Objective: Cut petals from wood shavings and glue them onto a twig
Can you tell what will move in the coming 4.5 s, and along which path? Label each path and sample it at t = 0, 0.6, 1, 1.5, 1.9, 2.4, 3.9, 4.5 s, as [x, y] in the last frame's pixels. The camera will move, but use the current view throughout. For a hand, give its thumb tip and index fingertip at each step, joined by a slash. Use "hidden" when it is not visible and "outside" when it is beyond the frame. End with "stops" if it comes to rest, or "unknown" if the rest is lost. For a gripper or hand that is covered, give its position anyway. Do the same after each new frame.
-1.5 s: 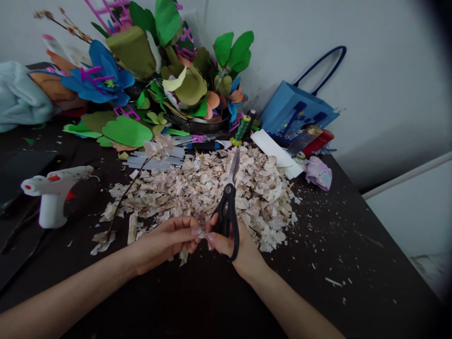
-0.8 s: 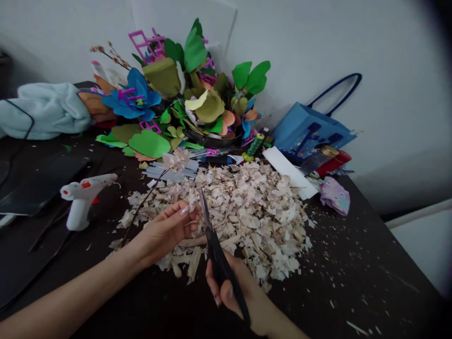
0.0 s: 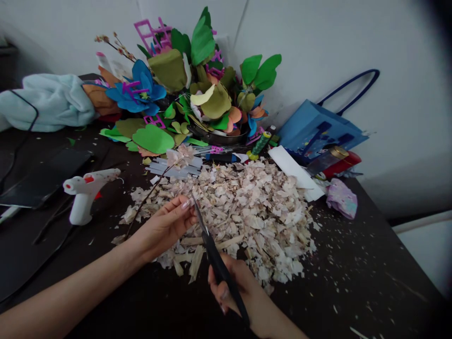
black-handled scissors: [210, 245] [211, 243] [210, 243] [215, 240] [209, 243] [207, 244] [207, 243] [243, 214]
wood-shaving petal: [191, 199] [192, 198] [191, 197] [193, 196] [193, 196] [193, 198] [192, 202] [199, 214]
left hand: [191, 206]/[187, 203] [193, 204]/[188, 204] [190, 203]/[188, 206] [191, 203]/[189, 203] [191, 204]/[188, 203] [191, 203]/[191, 205] [195, 209]/[190, 207] [199, 215]/[196, 219]
right hand: [218, 287]/[211, 287] [216, 285]/[215, 288] [208, 286]/[216, 289] [217, 285]/[214, 279] [207, 284]/[207, 283] [212, 284]/[207, 286] [205, 278]/[207, 284] [248, 231]/[253, 230]

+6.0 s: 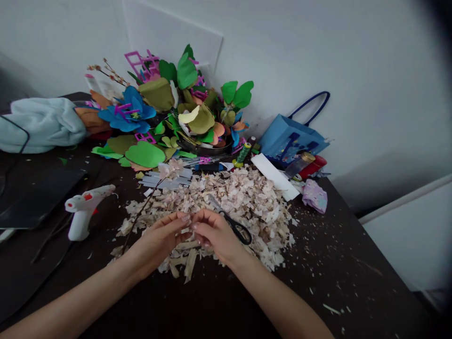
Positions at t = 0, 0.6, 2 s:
wood-shaving petal: [191, 220] [184, 216] [168, 219]
left hand: [189, 217]/[187, 222] [183, 213]/[182, 216] [164, 216]/[168, 218]
right hand: [192, 226]/[196, 228] [183, 222]/[186, 224] [170, 217]/[177, 222]

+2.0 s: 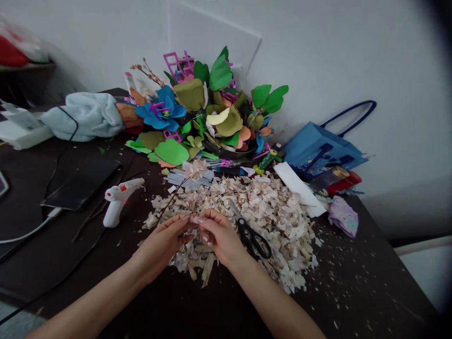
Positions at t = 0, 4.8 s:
wood-shaving petal: [194, 220] [182, 200]
right hand: [198, 219]/[203, 224] [184, 203]/[187, 206]

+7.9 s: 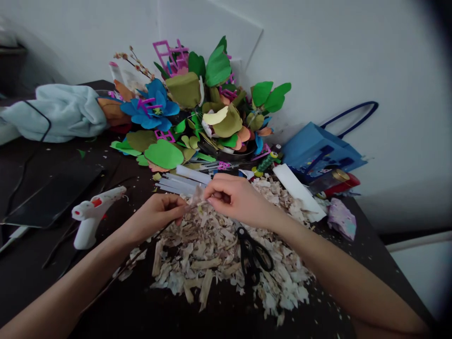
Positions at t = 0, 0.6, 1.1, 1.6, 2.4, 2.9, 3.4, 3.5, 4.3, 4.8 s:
twig with wood-shaving flower: [146, 240] [132, 255] [129, 256] [127, 255] [127, 255] [127, 255] [126, 252] [126, 252] [126, 249] [126, 247]
left hand: [193, 208]/[188, 217] [197, 220]/[190, 226] [197, 221]/[190, 230] [196, 222]/[190, 231] [195, 222]/[190, 230] [194, 221]/[188, 231] [192, 221]/[186, 232] [192, 221]/[186, 232] [192, 219]/[186, 229] [191, 218]/[186, 227]
right hand: [212, 199]/[207, 203] [209, 210]/[208, 219] [209, 214]/[208, 222] [208, 215]/[208, 223] [207, 217]/[208, 225] [206, 219]/[206, 226] [210, 217]/[207, 226] stops

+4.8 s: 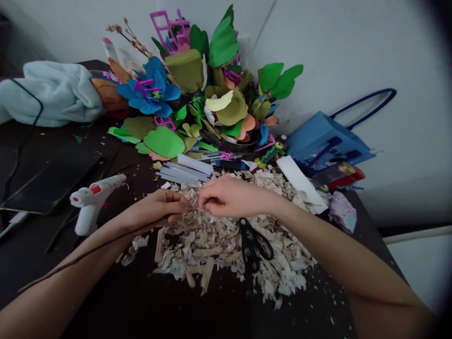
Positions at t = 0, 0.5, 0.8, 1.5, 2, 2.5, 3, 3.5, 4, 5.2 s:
twig with wood-shaving flower: [127, 234] [128, 231] [128, 231] [133, 220] [144, 227] [151, 229] [162, 222] [180, 220] [181, 217] [185, 201]
left hand: [193, 207]/[188, 216] [193, 209]/[190, 217] [193, 210]/[191, 217] [183, 188]/[180, 193] [182, 186]/[179, 191] [183, 188]/[177, 194] [182, 186]/[178, 191] [187, 190]/[182, 196] stops
right hand: [211, 204]/[208, 216] [210, 199]/[204, 211] [209, 205]/[206, 218] [232, 206]/[231, 210] [213, 227]/[228, 241] [212, 208]/[214, 213] [203, 197]/[202, 206] [191, 200]/[192, 203] [173, 227]/[180, 238] [178, 201]/[186, 212]

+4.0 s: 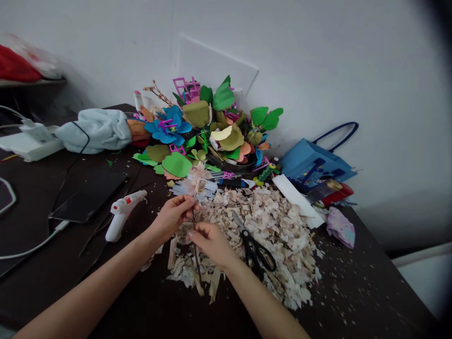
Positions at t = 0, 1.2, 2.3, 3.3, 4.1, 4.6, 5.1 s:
twig with wood-shaving flower: [194, 224] [197, 212] [192, 205] [199, 204] stops
left hand: [199, 200]/[194, 206] [199, 203]/[195, 208] [193, 205]/[188, 209] [193, 203]/[184, 211] [230, 275]/[228, 271] outside/[230, 325] outside/[228, 333]
right hand: [188, 232]/[193, 242] [190, 212]/[197, 221] [184, 206]/[185, 204] [243, 246]/[242, 234] [267, 253]/[266, 249] [256, 260]/[262, 257] [263, 258]/[268, 258]

